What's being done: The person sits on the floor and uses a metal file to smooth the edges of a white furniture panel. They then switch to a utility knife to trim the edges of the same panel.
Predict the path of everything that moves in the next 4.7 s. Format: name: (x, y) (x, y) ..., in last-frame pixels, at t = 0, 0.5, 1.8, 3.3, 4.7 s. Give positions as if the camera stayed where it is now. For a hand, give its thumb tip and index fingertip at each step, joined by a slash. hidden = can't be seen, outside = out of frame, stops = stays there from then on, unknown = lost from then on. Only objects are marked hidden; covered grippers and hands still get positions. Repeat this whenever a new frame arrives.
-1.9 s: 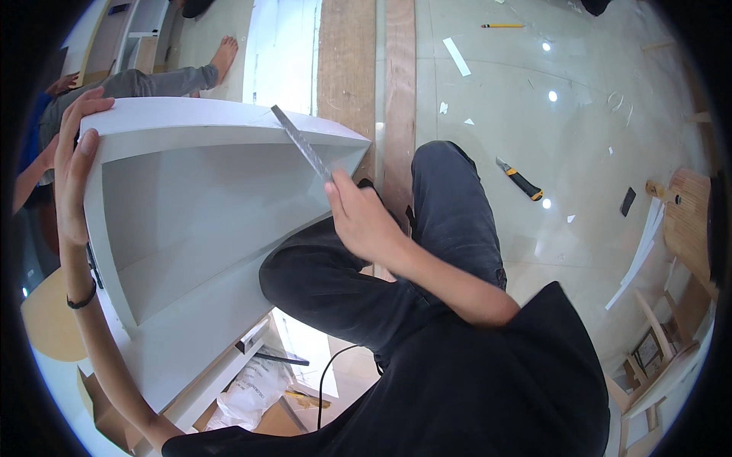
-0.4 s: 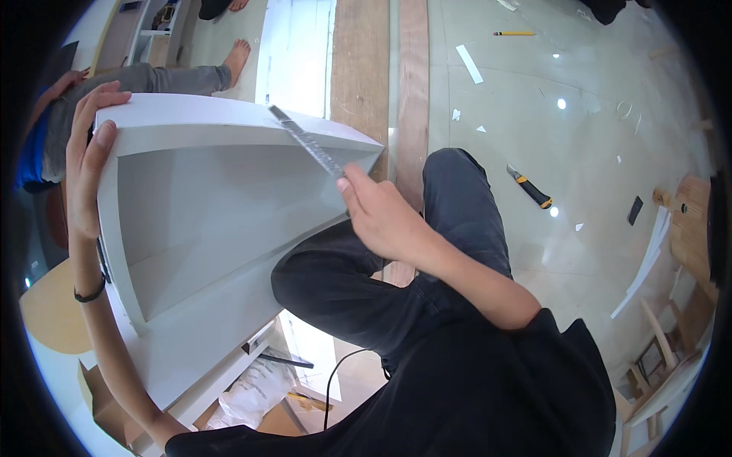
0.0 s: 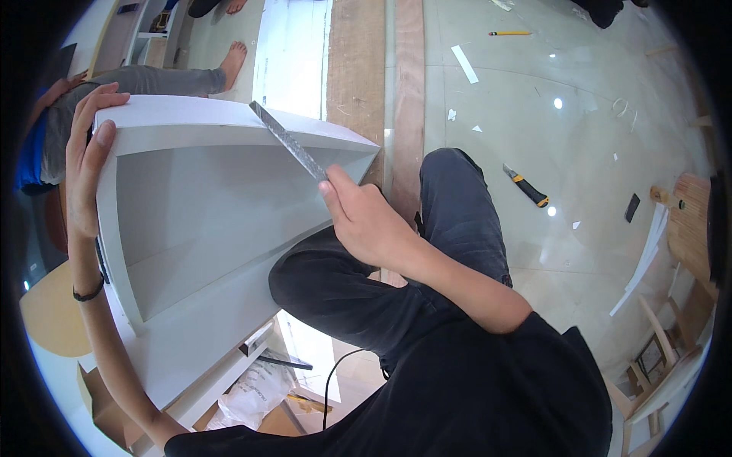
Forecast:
flat metal file: (292, 144) (320, 142) (189, 161) (169, 106) (172, 110)
left hand: (116, 143)/(125, 97) (134, 178)/(134, 105) (139, 107)/(133, 115) (138, 99)/(132, 109) (141, 106)/(133, 114)
right hand: (327, 175)/(336, 183) (333, 179)/(339, 185) (174, 232)/(213, 282) (148, 155)/(197, 199) (163, 172)/(202, 210)

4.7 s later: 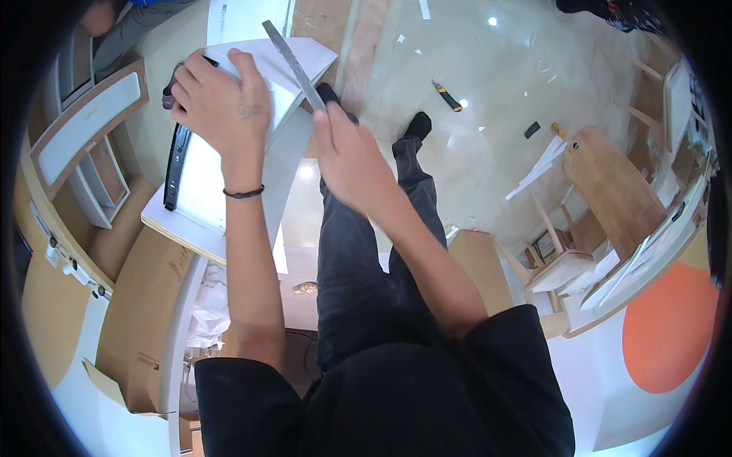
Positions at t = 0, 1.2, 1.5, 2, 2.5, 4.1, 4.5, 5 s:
flat metal file: (296, 69) (306, 71) (304, 77) (306, 68) (312, 72) (308, 110) (404, 132) (507, 189)
right hand: (322, 115)/(329, 131) (329, 116)/(336, 131) (330, 127)/(335, 144) (329, 114)/(332, 124) (335, 121)/(337, 134) (332, 128)/(330, 141) (399, 161)/(399, 167) (502, 208)/(507, 212)

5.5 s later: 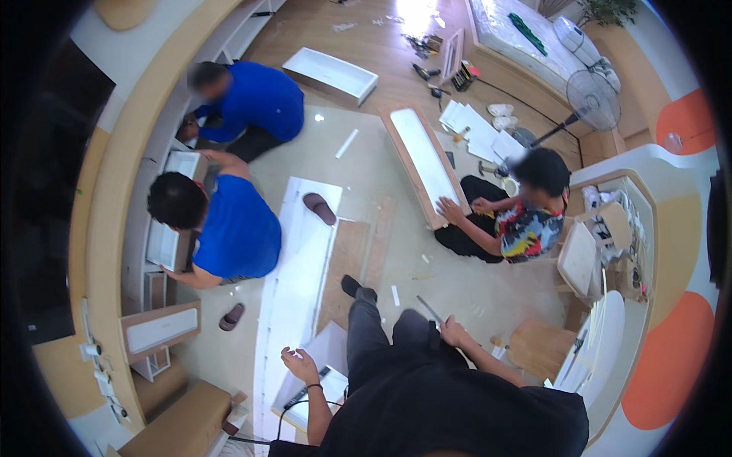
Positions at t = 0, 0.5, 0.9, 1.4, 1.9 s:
flat metal file: (431, 311) (349, 109) (315, 9) outside outside
left hand: (296, 349)/(289, 346) (312, 121)/(318, 123) (318, 8)/(333, 17) outside outside
right hand: (439, 320)/(447, 322) (368, 141)/(370, 141) (324, 20)/(322, 19) (407, 82)/(413, 73) (390, 11)/(393, 11)

